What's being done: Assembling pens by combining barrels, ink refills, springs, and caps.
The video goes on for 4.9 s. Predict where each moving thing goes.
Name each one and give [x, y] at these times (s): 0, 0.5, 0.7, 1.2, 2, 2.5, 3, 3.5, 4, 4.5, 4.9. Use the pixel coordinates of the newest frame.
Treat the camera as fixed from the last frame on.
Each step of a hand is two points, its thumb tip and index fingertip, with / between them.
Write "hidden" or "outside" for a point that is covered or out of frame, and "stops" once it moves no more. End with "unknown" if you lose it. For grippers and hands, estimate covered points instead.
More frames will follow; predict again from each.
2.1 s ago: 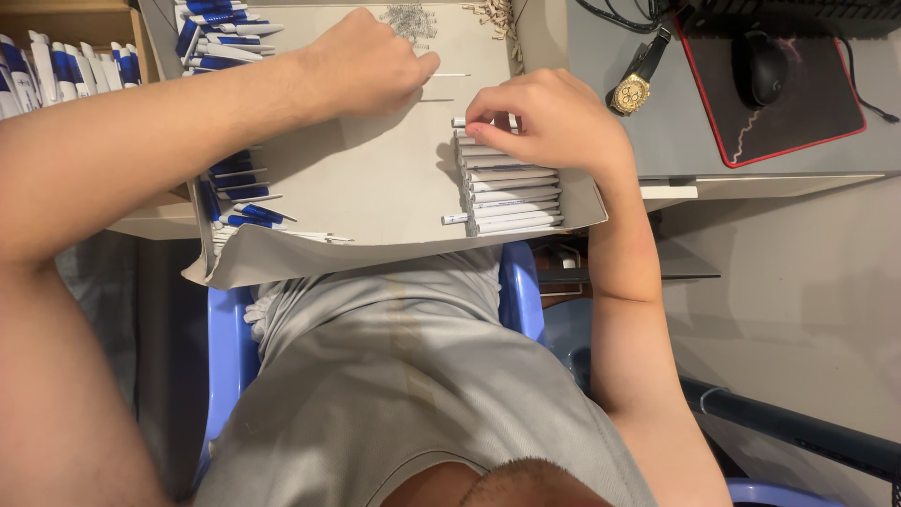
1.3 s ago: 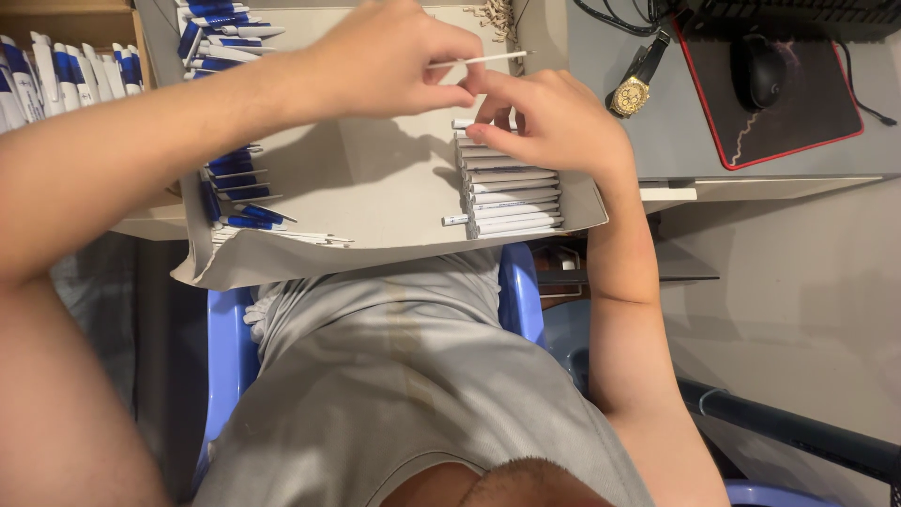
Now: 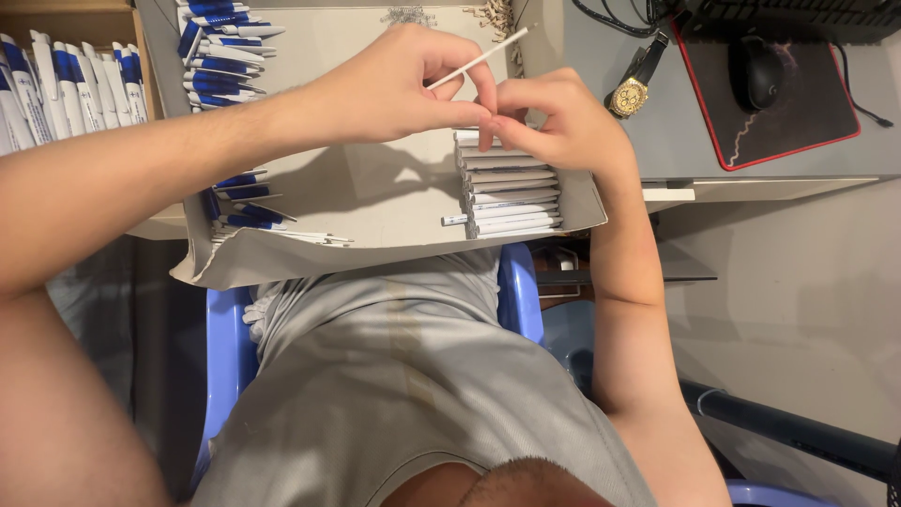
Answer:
thin white ink refill: [474, 62] [466, 86] [454, 119] [361, 179] [385, 188] [373, 187] [373, 193] [371, 186] [375, 187] [373, 200] [371, 192]
small metal spring: hidden [507, 99] [500, 107] [479, 132] [437, 182] [432, 179] [433, 185] [433, 177] [435, 178] hidden hidden
left hand: [494, 122]/[486, 122] [454, 99]/[441, 109] [433, 123]/[432, 123] [353, 185]/[375, 161] [376, 186]/[388, 186] [375, 184]/[387, 184] [382, 191]/[394, 189] [379, 184]/[392, 183] [379, 183]/[392, 181] [391, 194]/[398, 189] [379, 191]/[388, 191]
right hand: [486, 121]/[484, 140] [523, 107]/[521, 123] [535, 111]/[532, 143] [495, 178]/[489, 181] [456, 176]/[445, 184] [452, 176]/[441, 183] [448, 180]/[439, 180] [454, 172]/[442, 180] [461, 177]/[447, 181] [449, 180]/[425, 178] [456, 171]/[425, 174]

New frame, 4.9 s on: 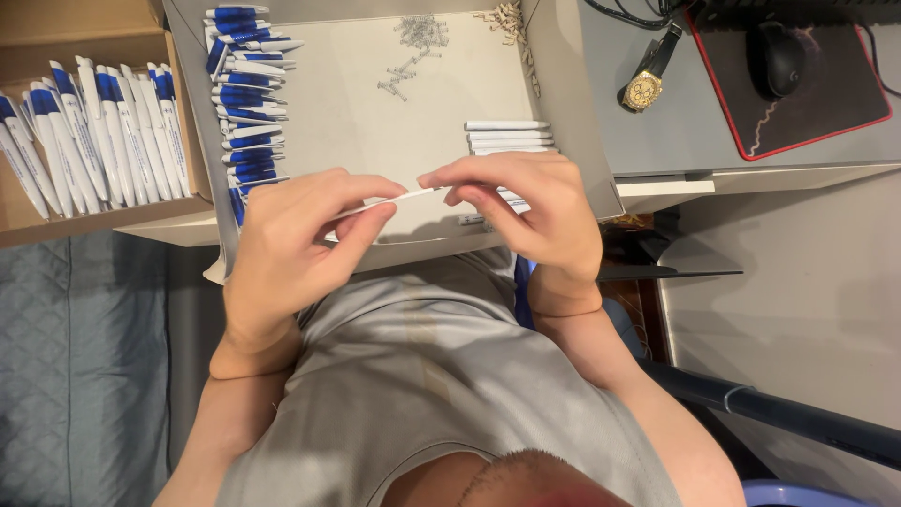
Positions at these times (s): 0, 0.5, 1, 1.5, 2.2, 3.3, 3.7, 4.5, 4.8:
thin white ink refill: [383, 203] [382, 206] [387, 210] [389, 209] [387, 223] hidden hidden [425, 216] [407, 222]
small metal spring: hidden hidden hidden [440, 197] [431, 211] hidden hidden [438, 216] [418, 220]
white pen barrel: [505, 124] [505, 124] [505, 124] [505, 124] [505, 124] [505, 124] [481, 130] stops
left hand: [390, 201]/[399, 201] [393, 202]/[402, 200] [403, 205]/[410, 203] [400, 205]/[407, 203] [414, 217]/[418, 214] [205, 390]/[234, 386] outside [408, 221]/[414, 231] [398, 226]/[377, 233]
right hand: [463, 180]/[434, 184] [461, 189]/[442, 189] [459, 190]/[446, 200] [458, 189]/[454, 203] [444, 202]/[437, 204] [488, 121]/[485, 109] [493, 128]/[492, 126] [494, 136]/[496, 131] [489, 128]/[489, 127]

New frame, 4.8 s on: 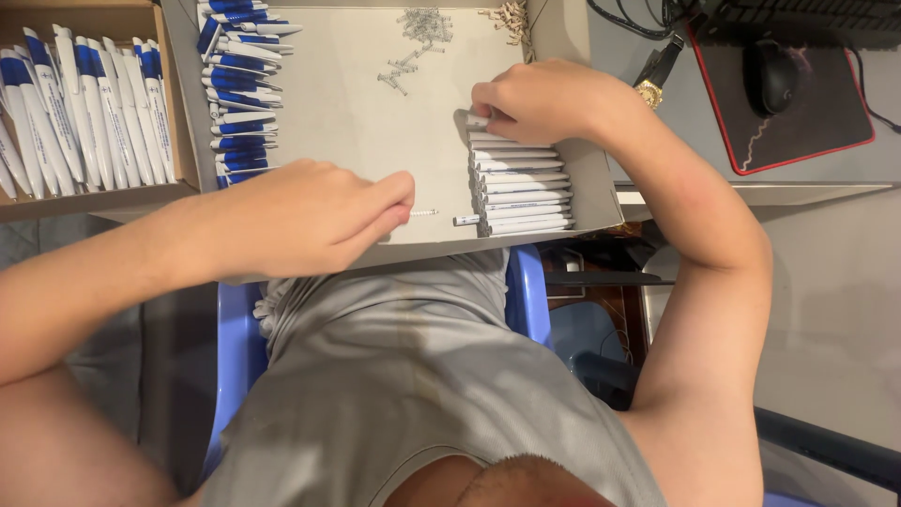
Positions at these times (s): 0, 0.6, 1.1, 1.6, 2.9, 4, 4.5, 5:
thin white ink refill: [414, 213] [417, 254] [386, 166] [381, 170] hidden hidden hidden hidden
small metal spring: [425, 211] [431, 252] [420, 166] [417, 168] hidden hidden hidden hidden
white pen barrel: [489, 123] [493, 116] [489, 100] [469, 170] [433, 177] [433, 172] [420, 176] [415, 181]
left hand: [405, 216]/[382, 222] [405, 258]/[385, 254] [395, 165]/[378, 167] [390, 160]/[378, 165] [415, 180]/[396, 173] [410, 170]/[376, 161] [404, 171]/[374, 159] [401, 164]/[367, 162]
right hand: [497, 122]/[496, 121] [491, 122]/[495, 120] [491, 115]/[485, 99] [466, 174]/[428, 156] [437, 188]/[452, 179] [516, 38]/[530, 41] [544, 44]/[541, 50] [555, 45]/[541, 56]

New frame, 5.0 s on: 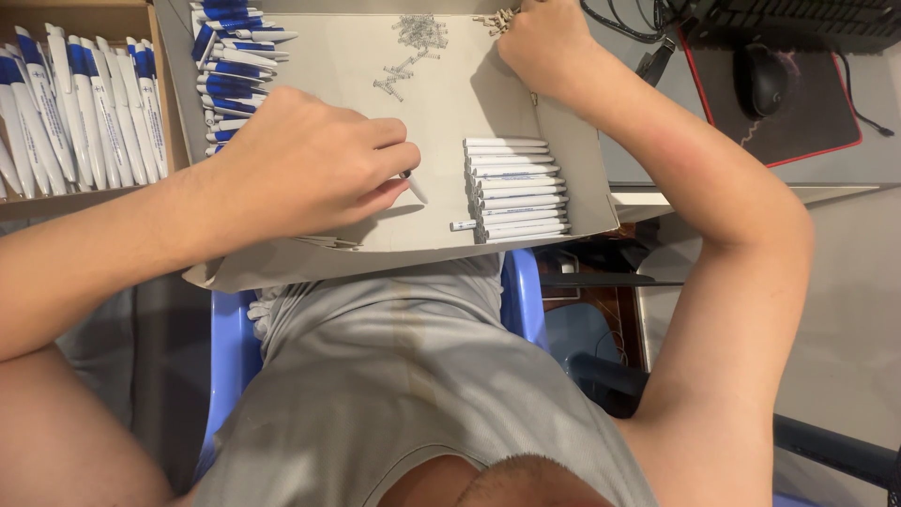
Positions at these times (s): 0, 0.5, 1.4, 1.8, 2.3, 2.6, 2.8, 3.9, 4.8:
left hand: [399, 169]/[365, 167] [402, 167]/[372, 166] [412, 176]/[380, 167] [412, 182]/[396, 164] [424, 190]/[379, 182] [423, 189]/[393, 182] [423, 191]/[388, 181] [424, 192]/[394, 188] [414, 182]/[387, 162]

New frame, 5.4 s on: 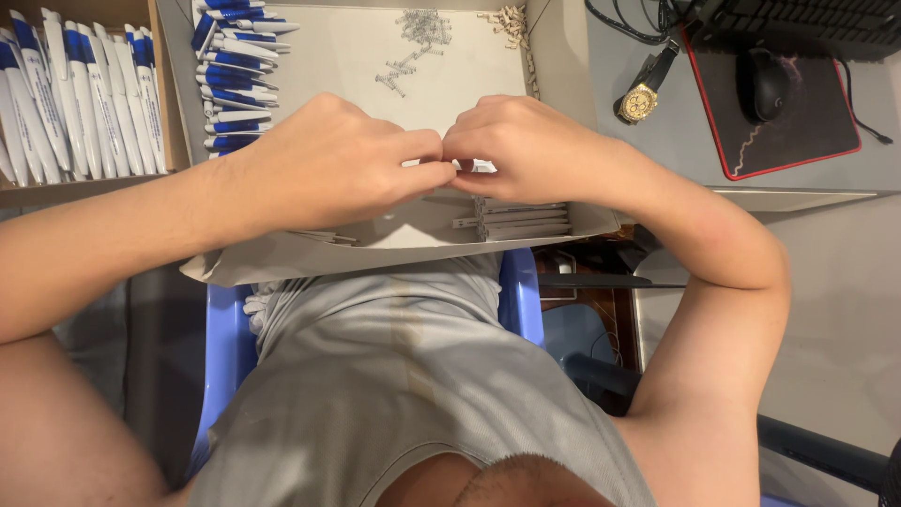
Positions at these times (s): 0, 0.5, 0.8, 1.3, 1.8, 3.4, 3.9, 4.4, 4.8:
white pen barrel: [452, 166] hidden hidden hidden hidden [430, 187] [432, 182] stops
left hand: [405, 154]/[416, 167] [398, 153]/[425, 169] [390, 151]/[434, 167] [387, 152]/[435, 168] [406, 159]/[433, 166] unknown
right hand: [445, 174]/[462, 174] [474, 103]/[451, 102] unknown

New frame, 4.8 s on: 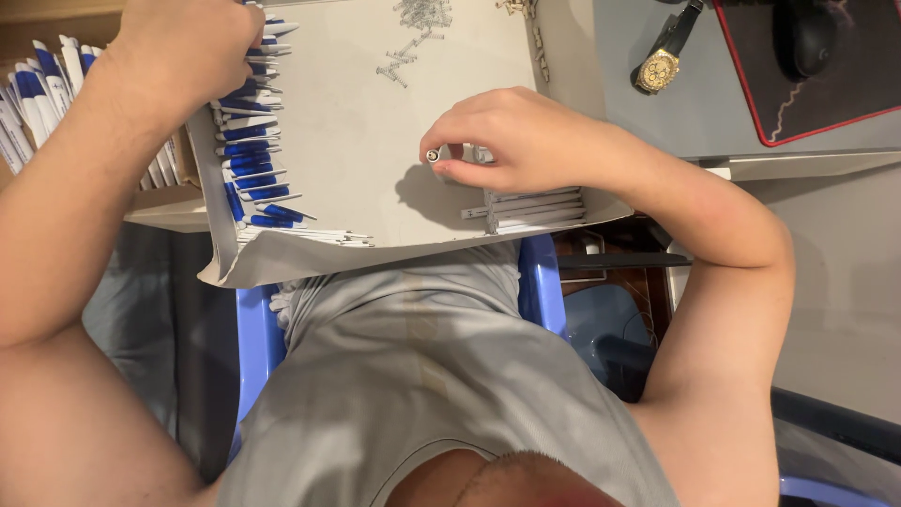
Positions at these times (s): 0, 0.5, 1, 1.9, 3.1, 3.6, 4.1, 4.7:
white pen barrel: [438, 168] [436, 161] [453, 169] [472, 197] [470, 173] [466, 173] stops
blue and white pen cap: hidden hidden [310, 22] [415, 194] [399, 172] [404, 176] stops
left hand: [221, 54]/[230, 48] [231, 47]/[224, 55] [318, 41]/[314, 28] [404, 200]/[416, 174] [411, 172]/[406, 164] [416, 178]/[413, 169] stops
right hand: [439, 169]/[430, 163] [439, 164]/[423, 155] [440, 159]/[419, 135] [459, 167]/[435, 172] [437, 163]/[432, 162] [429, 172]/[428, 161] [434, 179]/[444, 175] [441, 171]/[440, 172]

